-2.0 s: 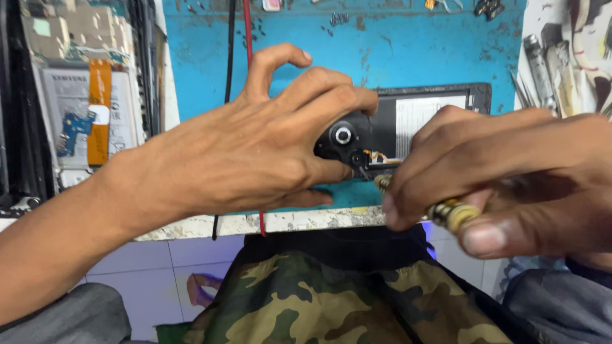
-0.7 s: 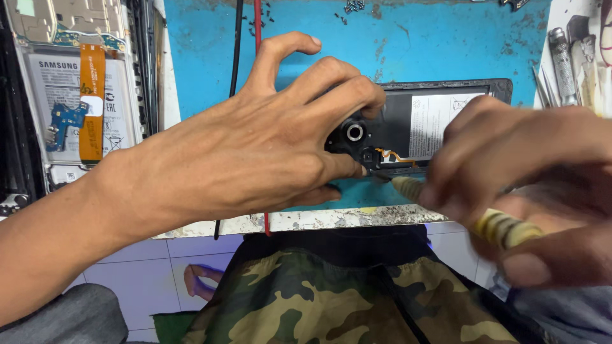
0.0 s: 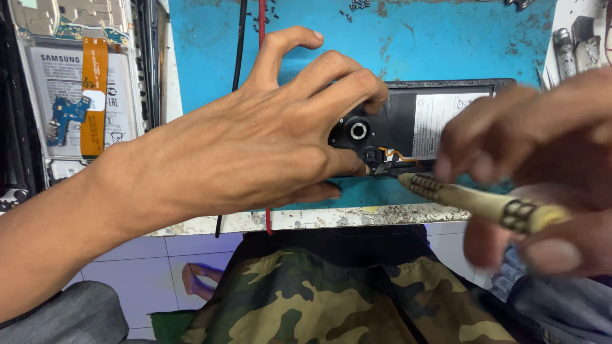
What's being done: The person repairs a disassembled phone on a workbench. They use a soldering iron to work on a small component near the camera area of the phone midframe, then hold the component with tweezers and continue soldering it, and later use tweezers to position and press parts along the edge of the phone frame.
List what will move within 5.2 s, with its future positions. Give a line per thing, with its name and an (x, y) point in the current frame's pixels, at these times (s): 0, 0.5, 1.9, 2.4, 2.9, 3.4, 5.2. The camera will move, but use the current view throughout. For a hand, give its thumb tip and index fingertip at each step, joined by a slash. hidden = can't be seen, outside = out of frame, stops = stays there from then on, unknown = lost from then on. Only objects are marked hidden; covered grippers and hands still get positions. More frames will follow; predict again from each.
cream-yellow screwdriver: (469, 200) (475, 170) (416, 209) (403, 187) (414, 181) (394, 185) hidden
black opened phone with white battery label: (413, 127) (409, 126) (396, 139) (414, 135) (402, 124) (438, 140) (463, 117)
left hand: (333, 204)/(349, 166) (324, 216)/(361, 179) (301, 195)/(329, 151) (363, 218)/(365, 137) (338, 179)/(386, 101) (338, 188)/(393, 87) (361, 178)/(400, 51)
right hand: (533, 236)/(475, 191) (449, 181)/(426, 165) (440, 246)/(388, 184) (387, 223)/(366, 202) (402, 203)/(410, 164) (377, 221)/(393, 193) outside

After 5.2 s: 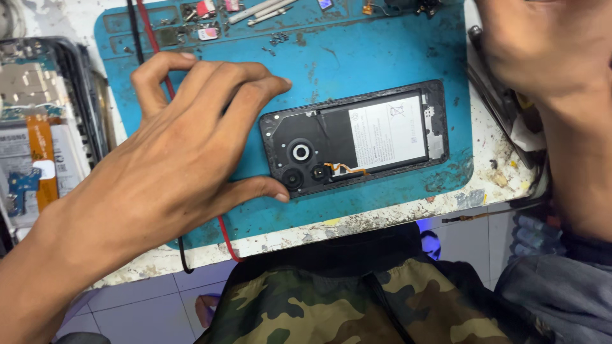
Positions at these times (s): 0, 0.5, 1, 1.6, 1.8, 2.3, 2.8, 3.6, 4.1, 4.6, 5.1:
cream-yellow screwdriver: hidden (379, 37) (367, 47) (394, 108) (400, 121) (379, 162) (358, 218) (348, 204) (351, 213) (364, 207) (319, 191)
black opened phone with white battery label: (354, 139) (321, 152) (321, 148) (324, 155) (320, 151) (320, 145) (319, 149) (314, 154) stops
left hand: (281, 206)/(280, 93) (269, 186)/(258, 152) (273, 180)/(257, 172) (277, 188)/(263, 155) (275, 221)/(278, 121) (272, 213)/(281, 109) (272, 216)/(278, 111) (271, 232)/(288, 148) (272, 234)/(284, 162) (273, 217)/(284, 130) (273, 218)/(285, 135)
right hand: outside/(491, 9) (360, 66)/(362, 59) (341, 83)/(350, 84) (352, 144)/(338, 100) (347, 166)/(327, 133) (372, 187)/(351, 159) (392, 250)/(342, 197) (388, 229)/(350, 211) (388, 211)/(352, 190) (379, 235)/(358, 190) (329, 214)/(307, 198)

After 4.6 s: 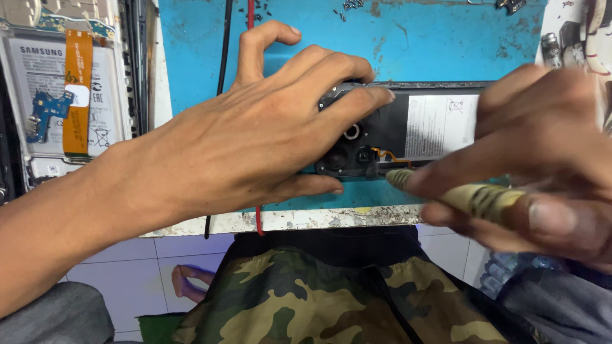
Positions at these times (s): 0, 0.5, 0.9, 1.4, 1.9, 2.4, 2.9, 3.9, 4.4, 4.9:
cream-yellow screwdriver: (454, 194) (432, 162) (446, 172) (427, 173) (445, 188) (424, 197) (424, 191) outside (582, 86) outside
black opened phone with white battery label: (407, 129) (406, 129) (407, 131) (408, 127) (411, 131) (413, 133) (420, 135) (508, 159) (487, 189) (479, 178)
left hand: (335, 191)/(384, 95) (333, 192)/(382, 101) (334, 189)/(385, 98) (337, 190)/(386, 95) (338, 191)/(389, 96) (340, 192)/(388, 100) (344, 199)/(395, 99) (438, 236)/(548, 123) (431, 277)/(549, 143) (424, 259)/(531, 129)
right hand: (462, 226)/(455, 174) (418, 195)/(447, 167) (439, 196)/(449, 166) (443, 197)/(437, 148) (475, 205)/(435, 165) (478, 226)/(418, 173) (486, 219)/(430, 184) outside outside outside

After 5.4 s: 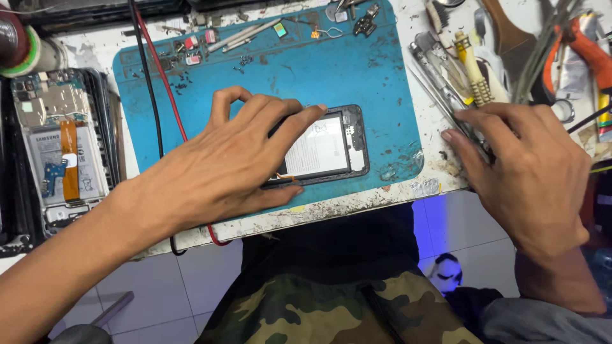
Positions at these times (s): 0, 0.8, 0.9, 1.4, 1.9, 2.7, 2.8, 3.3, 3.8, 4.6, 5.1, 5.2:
metal tweezers: (445, 108) (417, 115) (428, 125) (484, 174) (410, 195) (454, 171) (454, 167) (430, 181) (430, 189) (433, 182) (418, 180) (423, 183)
black opened phone with white battery label: (292, 150) (276, 152) (274, 152) (284, 140) (300, 127) (299, 115) (299, 115) (298, 116) (296, 116) (297, 122) stops
left hand: (295, 195)/(315, 108) (305, 190)/(303, 131) (305, 190)/(303, 132) (295, 168)/(342, 129) (352, 157)/(353, 142) (355, 156)/(347, 151) (355, 150)/(338, 145) (357, 140)/(349, 131) (355, 139)/(348, 132) (355, 145)/(352, 138) stops
right hand: (449, 134)/(464, 112) (424, 137)/(430, 120) (441, 139)/(436, 119) (487, 184)/(487, 170) (389, 175)/(401, 159) (400, 156)/(404, 145) (403, 147)/(415, 138) (380, 153)/(397, 135) (380, 158)/(398, 139) (383, 149)/(401, 128) (378, 148)/(394, 134) (380, 148)/(395, 138)

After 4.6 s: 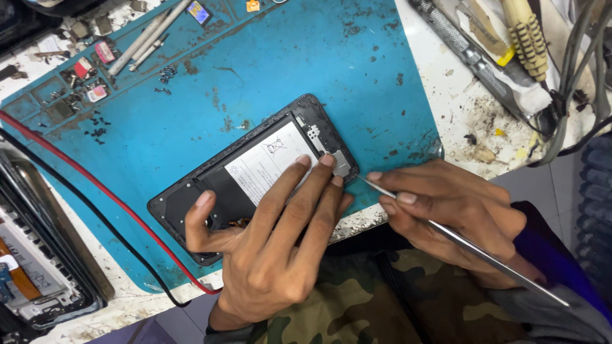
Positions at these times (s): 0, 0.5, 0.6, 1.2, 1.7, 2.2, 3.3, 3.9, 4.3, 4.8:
metal tweezers: (464, 241) (441, 234) (448, 238) (445, 233) (441, 234) (452, 240) (554, 230) (479, 243) (445, 248) (451, 247)
black opened phone with white battery label: (251, 178) (252, 178) (251, 177) (252, 178) (253, 178) (260, 183) (291, 189) (274, 184) stops
left hand: (341, 195)/(335, 186) (341, 197)/(336, 187) (341, 198)/(336, 187) (344, 196)/(335, 185) (346, 195)/(331, 183) (362, 189)/(338, 169) (388, 183)/(381, 188) (365, 170)/(355, 170) stops
right hand: (383, 197)/(405, 183) (375, 197)/(396, 187) (378, 197)/(399, 190) (383, 199)/(405, 191) (379, 200)/(399, 192) (385, 199)/(408, 203) (469, 206)/(496, 191) (412, 217)/(431, 198) (393, 213)/(416, 206) (394, 216)/(418, 204)

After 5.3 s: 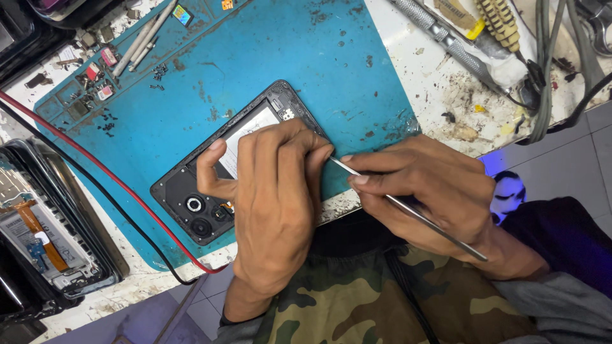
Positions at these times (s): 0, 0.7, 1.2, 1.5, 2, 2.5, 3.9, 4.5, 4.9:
metal tweezers: (409, 209) (423, 199) (427, 205) (416, 199) (407, 213) (413, 214) (397, 200) (394, 209) (387, 205)
black opened phone with white battery label: (241, 161) (238, 161) (243, 162) (243, 163) (246, 162) (247, 163) (237, 160) (234, 173) (236, 173)
left hand: (321, 146)/(311, 143) (334, 160)/(304, 129) (314, 163)/(319, 144) (311, 169)/(316, 156) (308, 173)/(317, 159) (309, 170)/(318, 154) (328, 172)/(259, 111) (313, 194)/(276, 132) (314, 193)/(273, 138)
right hand: (353, 183)/(366, 176) (374, 178)/(400, 163) (373, 182)/(398, 167) (377, 190)/(387, 168) (367, 194)/(380, 187) (371, 194)/(387, 190) (362, 178)/(380, 187) (363, 188)/(384, 200) (359, 182)/(379, 195)

